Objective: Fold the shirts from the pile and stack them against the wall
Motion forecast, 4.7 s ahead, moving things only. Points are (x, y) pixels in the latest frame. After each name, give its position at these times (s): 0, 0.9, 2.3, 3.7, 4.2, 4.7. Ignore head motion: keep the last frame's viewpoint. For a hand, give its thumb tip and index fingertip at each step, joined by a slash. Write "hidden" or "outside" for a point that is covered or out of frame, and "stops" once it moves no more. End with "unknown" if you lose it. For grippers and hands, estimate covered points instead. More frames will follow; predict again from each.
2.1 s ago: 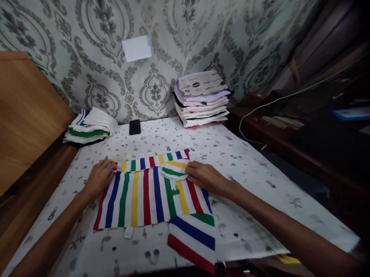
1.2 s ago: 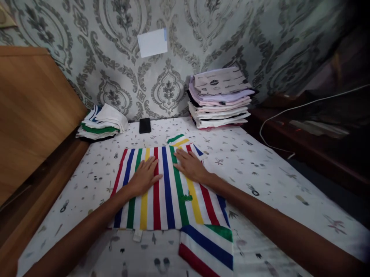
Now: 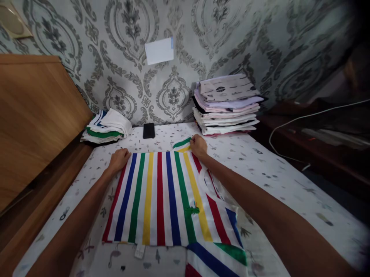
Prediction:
multicolor striped shirt: (166, 197) (167, 195) (166, 207) (166, 198) (164, 200) (164, 209)
left hand: (130, 153)/(129, 157) (137, 167)/(135, 157) (116, 245)/(114, 245) (143, 168)/(142, 159) (137, 156)/(137, 156) (130, 167)/(134, 163)
right hand: (191, 141)/(189, 140) (187, 158)/(185, 151) outside (197, 156)/(195, 157) (187, 142)/(186, 141) (202, 162)/(197, 155)

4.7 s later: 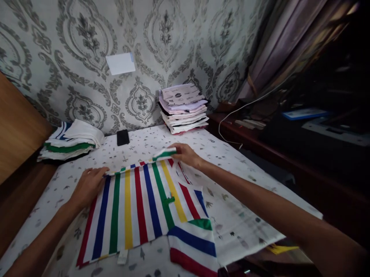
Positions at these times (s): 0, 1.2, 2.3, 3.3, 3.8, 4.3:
multicolor striped shirt: (145, 208) (145, 206) (147, 204) (152, 206) (151, 202) (146, 205)
left hand: (104, 176)/(109, 172) (97, 187)/(100, 187) (137, 177)/(138, 169) (157, 175)/(160, 177) (142, 181)/(135, 168) (113, 193)/(106, 179)
right hand: (171, 157)/(167, 152) (176, 180)/(174, 181) (163, 158)/(159, 154) (163, 164)/(160, 158) (162, 165)/(162, 157) (172, 173)/(167, 162)

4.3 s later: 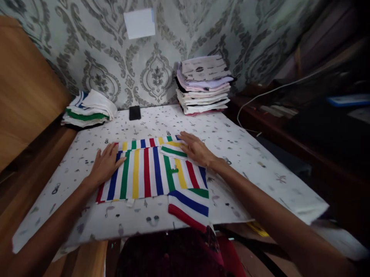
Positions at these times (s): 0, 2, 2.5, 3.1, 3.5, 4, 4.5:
multicolor striped shirt: (153, 171) (152, 158) (156, 161) (157, 159) stops
right hand: (180, 147)/(177, 137) (199, 153)/(195, 147) (207, 169)/(206, 172) stops

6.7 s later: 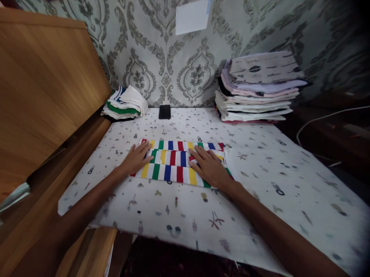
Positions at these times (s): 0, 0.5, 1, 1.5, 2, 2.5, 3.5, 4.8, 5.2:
multicolor striped shirt: (176, 162) (180, 162) (185, 161) (200, 165) stops
left hand: (154, 156)/(153, 145) (145, 140)/(144, 139) (150, 135)/(149, 133) (197, 144)/(191, 143) (189, 144)/(190, 140) (175, 150)/(177, 145) (171, 141)/(172, 140) (172, 172)/(173, 169) (182, 164)/(176, 150)
right hand: (191, 163)/(189, 151) (142, 177)/(142, 174) (150, 168)/(148, 166) (189, 177)/(189, 174) (196, 177)/(197, 175) (185, 152)/(179, 142) (179, 152)/(182, 143) (169, 147)/(169, 140) (190, 135)/(183, 130)

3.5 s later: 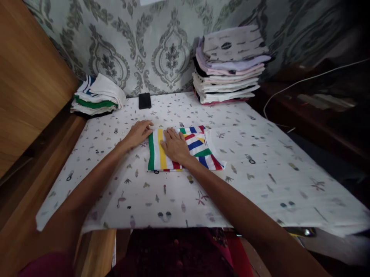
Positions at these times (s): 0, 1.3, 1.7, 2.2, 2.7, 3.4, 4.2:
multicolor striped shirt: (182, 149) (182, 149) (182, 149) (180, 151) (201, 147) (203, 148) (193, 150)
left hand: (152, 131)/(153, 131) (155, 163)/(157, 159) (166, 153)/(160, 140) (155, 143)/(148, 142) (206, 137)/(205, 129) (215, 151)/(209, 137) (202, 132)/(201, 124)
right hand: (162, 141)/(164, 132) (151, 138)/(151, 131) (170, 123)/(164, 119) unknown

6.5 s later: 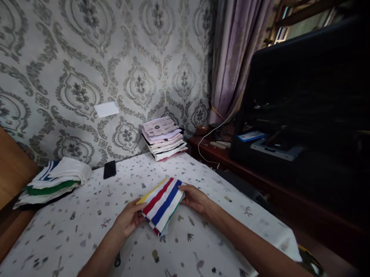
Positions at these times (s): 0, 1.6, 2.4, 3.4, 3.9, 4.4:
multicolor striped shirt: (161, 203) (161, 126) (156, 127) (152, 131) stops
white shirt: (71, 168) (71, 168) (73, 168) (122, 195) (153, 193) (124, 225)
left hand: (150, 202)/(148, 198) (147, 128)/(143, 123) (63, 172)/(59, 169) (103, 177)/(99, 166) (107, 246)/(111, 232) unknown
right hand: (176, 188)/(174, 184) (169, 123)/(171, 118) (151, 127)/(154, 124) (115, 177)/(115, 177) (144, 181)/(146, 178) (160, 175)/(159, 175)

